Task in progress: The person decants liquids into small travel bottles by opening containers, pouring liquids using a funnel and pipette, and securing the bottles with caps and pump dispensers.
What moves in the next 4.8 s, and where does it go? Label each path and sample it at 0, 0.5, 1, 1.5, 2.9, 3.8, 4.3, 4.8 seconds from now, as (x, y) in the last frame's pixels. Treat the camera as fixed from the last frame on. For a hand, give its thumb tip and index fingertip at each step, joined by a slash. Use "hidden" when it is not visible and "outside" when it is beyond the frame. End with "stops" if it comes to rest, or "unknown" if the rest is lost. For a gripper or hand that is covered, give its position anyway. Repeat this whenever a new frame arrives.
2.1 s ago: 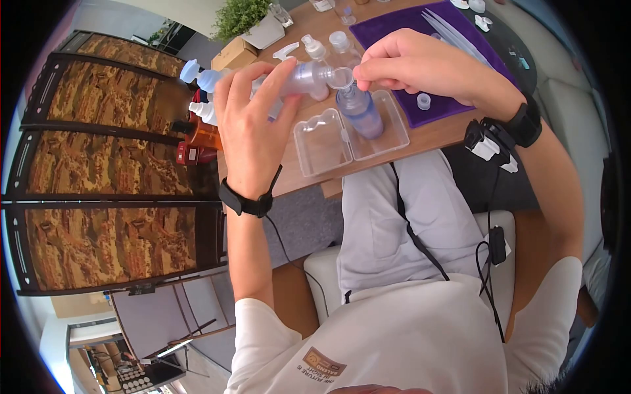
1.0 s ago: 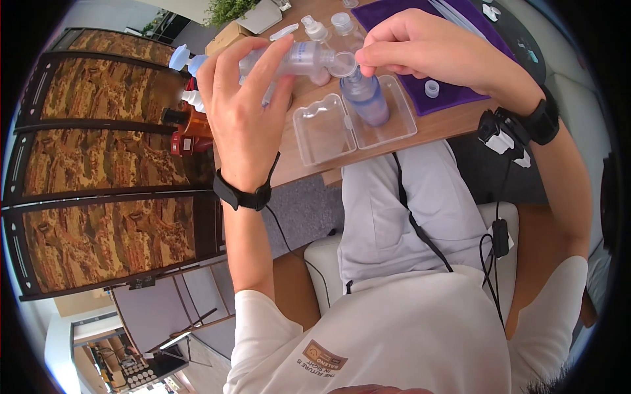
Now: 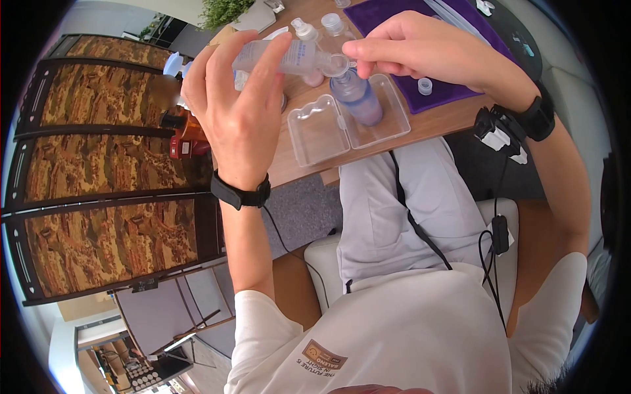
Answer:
small frosted travel bottle: (282, 57) (281, 56) (268, 76) (314, 132) (397, 187) (401, 187) (426, 153) (368, 43)
small translucent cap: (425, 86) (425, 86) (425, 86) (416, 86) (406, 182) (413, 180) (439, 141) (361, 22)
left hand: (272, 74)/(288, 41) (275, 71)/(288, 41) (286, 88)/(269, 75) (322, 151)/(301, 127) (384, 205)/(379, 176) (387, 207)/(381, 178) (381, 204)/(360, 163) (305, 152)/(292, 136)
right hand: (346, 55)/(377, 80) (388, 59)/(410, 90) (441, 96)/(442, 101) (426, 92)/(422, 77) (415, 192)/(412, 166) (416, 198)/(406, 172) (437, 158)/(430, 128) (361, 33)/(365, 19)

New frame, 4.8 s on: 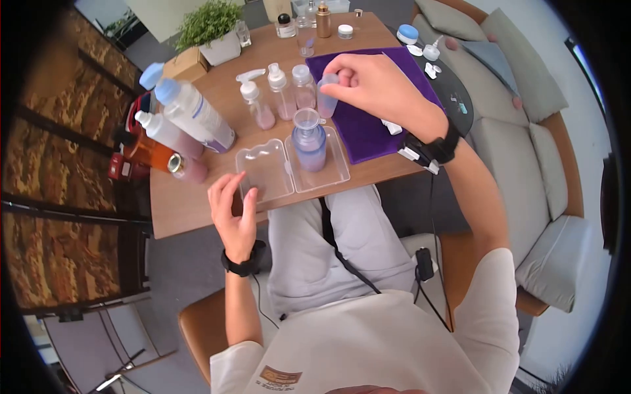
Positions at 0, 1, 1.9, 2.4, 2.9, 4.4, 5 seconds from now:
small translucent cap: (330, 80) (321, 89) stops
slim clear bottle with pink label: (397, 99) (397, 99) (397, 99) (397, 99) (403, 92) (295, 114) (297, 111)
left hand: (253, 191)/(243, 175) (271, 205)/(267, 197) (269, 211)/(263, 198) (266, 210)/(258, 194) (265, 208)/(256, 195) unknown
right hand: (329, 91)/(334, 77) (338, 190)/(335, 176) (342, 186)/(336, 176) (406, 122)/(411, 106) (418, 103)/(423, 94) (291, 112)/(293, 91) (294, 83)/(303, 75)

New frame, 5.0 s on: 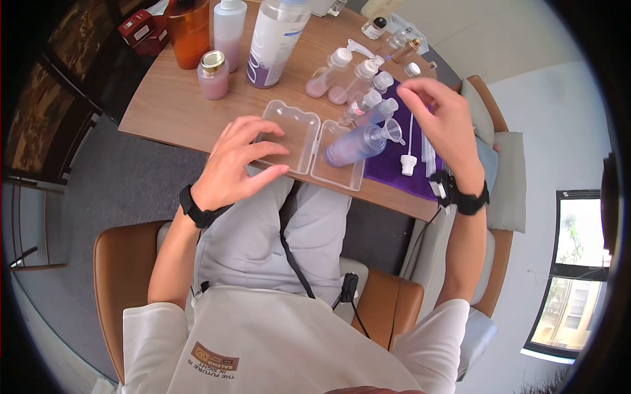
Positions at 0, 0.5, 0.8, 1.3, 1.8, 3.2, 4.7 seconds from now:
small clear funnel: (391, 130) (393, 130) (393, 130) (427, 127) (391, 152) stops
white pump head with dip tube: (408, 164) (408, 164) (408, 164) (408, 164) (408, 164) (469, 173) (390, 133)
left hand: (278, 171)/(279, 153) (283, 172)/(284, 154) (281, 172)/(283, 154) (282, 172)/(286, 155) (278, 170)/(284, 154) (360, 168)/(363, 120) unknown
right hand: (401, 93)/(405, 91) (408, 141)/(403, 161) (407, 140)/(402, 158) (441, 140)/(432, 150) (405, 160)/(409, 160) (462, 182)/(466, 154) (379, 134)/(397, 116)

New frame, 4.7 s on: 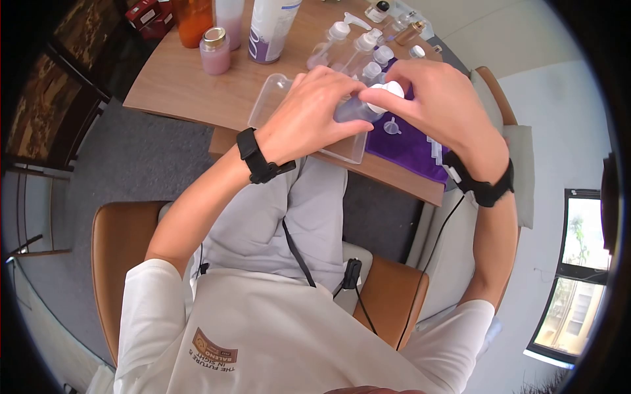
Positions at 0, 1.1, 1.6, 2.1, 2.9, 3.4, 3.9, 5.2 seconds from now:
blue translucent bottle: hidden (352, 110) (352, 110) (351, 110) (348, 111) (350, 118) (351, 110) (180, 48)
white pump head with dip tube: (386, 96) (382, 99) (382, 95) (382, 97) (382, 98) (379, 97) (373, 92) (168, 18)
right hand: (375, 96)/(394, 82) (374, 110)/(391, 92) (382, 108)/(395, 91) (376, 109)/(386, 88) (374, 119)/(385, 91) (384, 116)/(399, 68) (403, 140)/(403, 127) (400, 141)/(394, 134)

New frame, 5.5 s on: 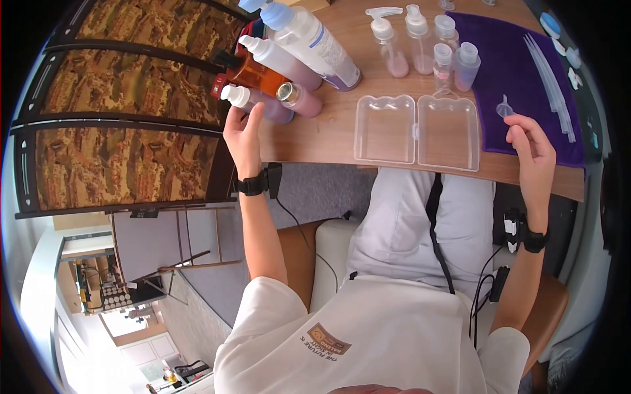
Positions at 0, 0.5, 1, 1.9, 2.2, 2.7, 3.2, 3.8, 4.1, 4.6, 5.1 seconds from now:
left hand: (260, 106)/(253, 97) (208, 137)/(235, 125) (228, 130)/(247, 152) (234, 126)/(249, 151) (234, 126)/(250, 150) (234, 125)/(250, 150) (234, 125)/(250, 150) (236, 124)/(250, 148) (231, 120)/(241, 144) (214, 71)/(222, 63) (244, 73)/(243, 63)

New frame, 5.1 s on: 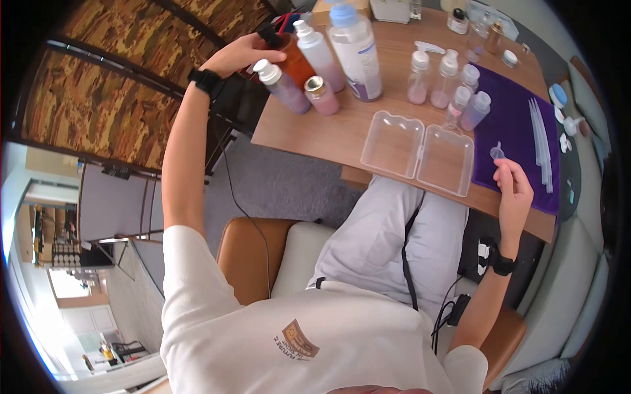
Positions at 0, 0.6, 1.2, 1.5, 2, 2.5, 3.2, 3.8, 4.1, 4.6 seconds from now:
amber bottle with black pump: (290, 59) (236, 34) (295, 93) (446, 122) (408, 111) (454, 130) (462, 134) (456, 137) (448, 136) (449, 134)
left hand: (280, 55)/(278, 46) (217, 27)/(210, 33) (239, 78)/(237, 26) (453, 157)/(439, 76) (413, 128)/(399, 68) (466, 157)/(459, 93) (469, 173)/(464, 91) (470, 159)/(462, 83) (467, 159)/(452, 76) (470, 159)/(449, 74)
right hand: (501, 166)/(494, 162) (502, 166)/(495, 163) (501, 165)/(495, 162) (501, 165)/(495, 161) (501, 165)/(494, 162) (499, 165)/(493, 160) (494, 166)/(493, 159) (496, 150)/(506, 123) (457, 133)/(471, 90) (467, 132)/(495, 59)

